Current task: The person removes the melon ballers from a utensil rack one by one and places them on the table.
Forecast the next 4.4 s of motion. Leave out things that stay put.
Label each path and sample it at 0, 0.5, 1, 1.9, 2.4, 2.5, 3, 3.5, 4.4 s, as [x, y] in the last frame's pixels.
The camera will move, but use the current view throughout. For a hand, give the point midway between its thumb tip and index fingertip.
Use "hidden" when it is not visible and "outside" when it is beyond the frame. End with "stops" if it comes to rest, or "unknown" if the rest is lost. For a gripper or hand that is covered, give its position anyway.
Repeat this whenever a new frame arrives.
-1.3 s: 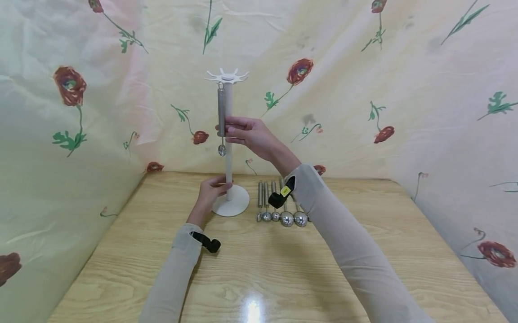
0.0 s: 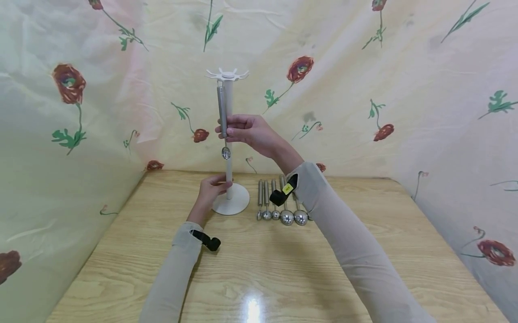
small steel melon baller: [223, 124] [221, 122] [232, 137] [307, 162] [325, 175] [326, 177] [325, 187] [324, 192] [322, 197]
right hand: [231, 127] [230, 127] [242, 142] [315, 166] [334, 178] [335, 180] [334, 189] [332, 195] [331, 197]

